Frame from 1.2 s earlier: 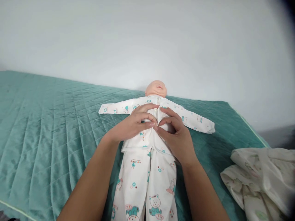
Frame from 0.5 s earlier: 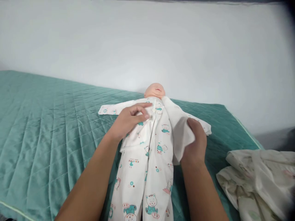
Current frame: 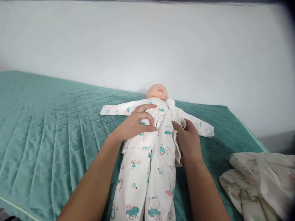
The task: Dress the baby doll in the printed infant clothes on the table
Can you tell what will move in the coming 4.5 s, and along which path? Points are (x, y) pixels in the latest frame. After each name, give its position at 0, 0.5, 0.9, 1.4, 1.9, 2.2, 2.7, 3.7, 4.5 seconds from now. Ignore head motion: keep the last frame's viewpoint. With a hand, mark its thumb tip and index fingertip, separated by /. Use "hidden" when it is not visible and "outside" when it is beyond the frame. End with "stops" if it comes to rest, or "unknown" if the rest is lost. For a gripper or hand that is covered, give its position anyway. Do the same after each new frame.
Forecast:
white printed infant shirt: (175, 120) (177, 116) (184, 128) (179, 144) (183, 140) (184, 142) (128, 131) (135, 130) (130, 131)
baby doll in printed pants: (152, 147) (152, 147) (152, 147) (152, 147) (152, 147) (152, 147) (154, 141) (164, 145) (157, 150)
left hand: (157, 128)/(152, 127) (142, 108)/(139, 109) (117, 106)/(119, 104) (136, 108)/(141, 101) (130, 106)/(136, 101) (127, 105)/(132, 101) (128, 104)/(130, 99) (123, 107)/(130, 103) (127, 107)/(129, 104)
right hand: (173, 120)/(174, 118) (175, 119)/(178, 116) (194, 124)/(195, 118) (177, 121)/(173, 109) (175, 117)/(179, 111) (178, 118)/(178, 110) (134, 106)/(133, 103) (148, 101)/(145, 98) (140, 105)/(140, 102)

